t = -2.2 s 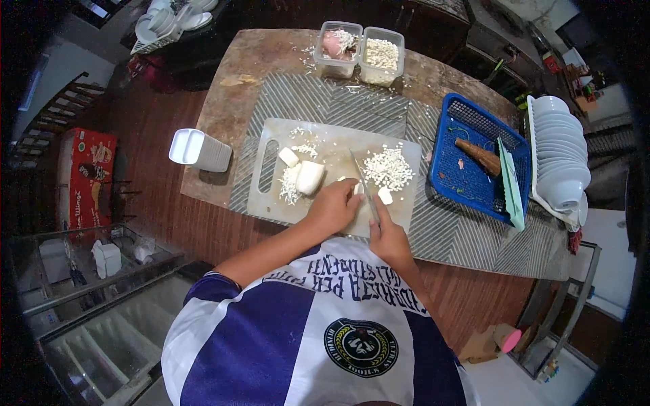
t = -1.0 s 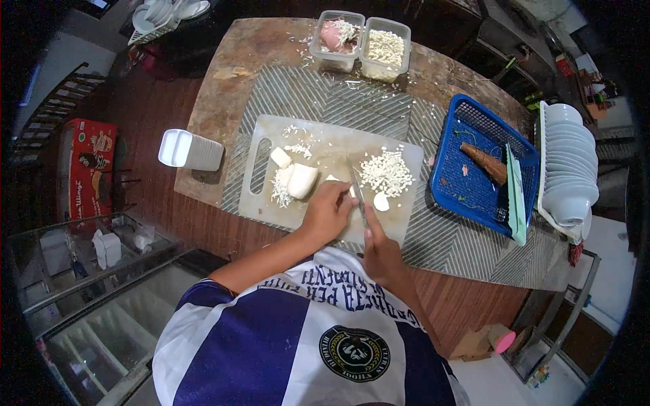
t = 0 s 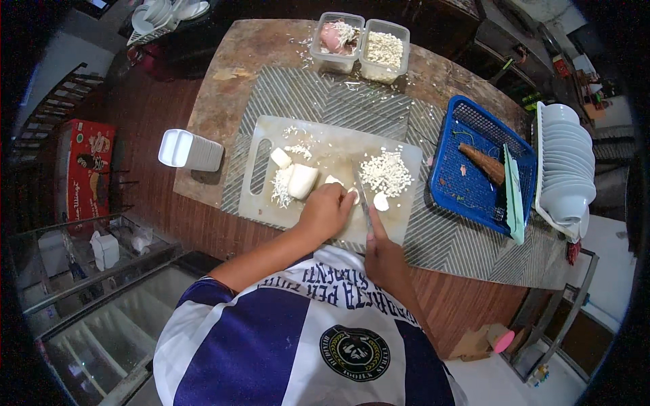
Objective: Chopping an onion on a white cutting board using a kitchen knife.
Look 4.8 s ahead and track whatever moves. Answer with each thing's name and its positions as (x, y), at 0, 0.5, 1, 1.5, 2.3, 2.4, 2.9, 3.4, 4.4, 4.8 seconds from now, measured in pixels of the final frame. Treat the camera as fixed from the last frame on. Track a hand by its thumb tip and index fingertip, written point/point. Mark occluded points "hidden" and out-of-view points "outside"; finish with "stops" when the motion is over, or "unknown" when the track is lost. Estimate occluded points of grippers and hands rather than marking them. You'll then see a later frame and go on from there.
kitchen knife: (364, 202) (359, 200) (360, 199) (357, 202) (353, 201) (351, 200) (364, 201) (362, 199) (350, 194) (355, 202)
left hand: (353, 195)/(341, 200) (354, 196)/(342, 204) (352, 197)/(344, 203) (349, 199)/(347, 200) (346, 201)/(341, 202) (346, 201)/(339, 202) (354, 194)/(350, 199) (355, 193)/(350, 199) (345, 197)/(342, 200) (340, 194)/(334, 198)
right hand: (369, 237)/(373, 207) (365, 240)/(368, 207) (367, 243)/(370, 209) (362, 245)/(365, 214) (356, 251)/(355, 234) (356, 248)/(356, 220) (362, 247)/(364, 217) (364, 247)/(367, 217) (353, 242)/(356, 213) (358, 243)/(362, 210)

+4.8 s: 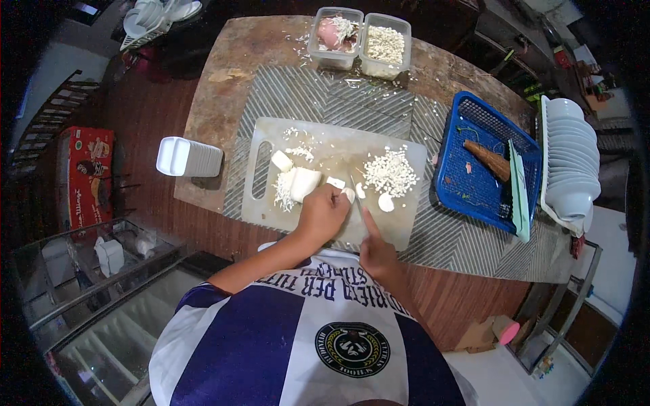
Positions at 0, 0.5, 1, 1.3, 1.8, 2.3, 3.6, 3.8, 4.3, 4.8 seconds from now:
kitchen knife: (359, 202) (371, 205) (369, 206) (368, 205) (370, 208) (370, 209) (363, 207) (364, 207) (377, 210) (378, 203)
left hand: (343, 196)/(337, 200) (346, 209)/(343, 202) (348, 210)/(341, 193) (352, 208)/(344, 195) (358, 206)/(352, 201) (361, 209)/(355, 197) (359, 210)/(355, 197) (357, 208)/(355, 193) (347, 206)/(347, 190) (355, 215)/(348, 197)
right hand: (362, 244)/(366, 210) (374, 242)/(380, 209) (371, 244)/(378, 212) (372, 242)/(377, 211) (373, 247)/(376, 214) (375, 248)/(380, 215) (368, 252)/(368, 217) (370, 253)/(373, 217) (375, 244)/(382, 210) (382, 239)/(389, 207)

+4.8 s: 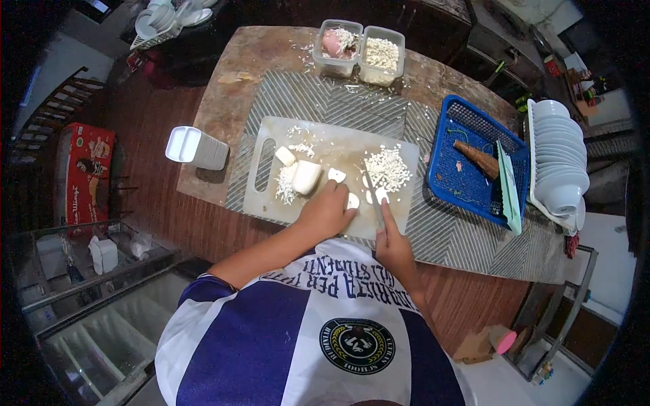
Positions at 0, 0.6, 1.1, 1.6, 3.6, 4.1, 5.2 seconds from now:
kitchen knife: (375, 199) (385, 195) (382, 203) (371, 209) (389, 220) (375, 219) (368, 207)
small white onion piece: (352, 201) (369, 201) (356, 204) (351, 204) (353, 193) (349, 191) (343, 186)
left hand: (353, 210)/(346, 193) (366, 206)/(368, 195) (354, 192)/(351, 187) (339, 187)/(340, 178) (345, 202)/(350, 193) (342, 198)/(347, 187) (340, 189)/(343, 179)
right hand: (379, 234)/(385, 202) (383, 228)/(395, 216) (387, 239)/(392, 223) (382, 242)/(384, 223) (398, 251)/(399, 241) (388, 249)/(387, 237) (384, 235)/(382, 224)

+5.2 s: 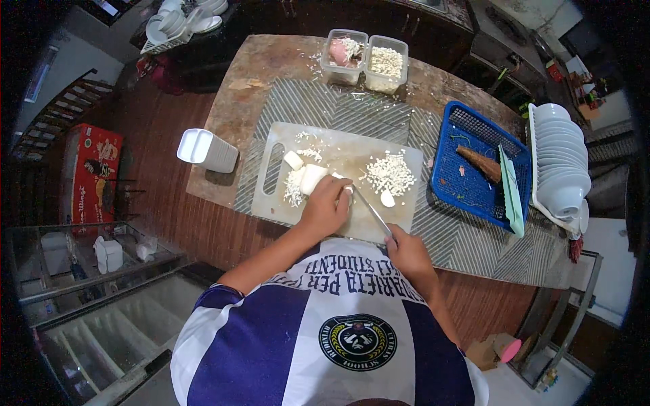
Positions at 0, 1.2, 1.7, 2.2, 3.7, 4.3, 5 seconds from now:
small white onion piece: (348, 190) (358, 194) (359, 195) (360, 198) (361, 194) (361, 194) hidden
left hand: (345, 193)/(348, 183) (356, 200)/(354, 195) (355, 201)/(354, 197) (354, 200)/(356, 191) (356, 200)/(354, 196) stops
right hand: (388, 239)/(387, 228) (379, 245)/(380, 214) (376, 247)/(374, 213) (380, 250)/(384, 220) (384, 258)/(383, 226) stops

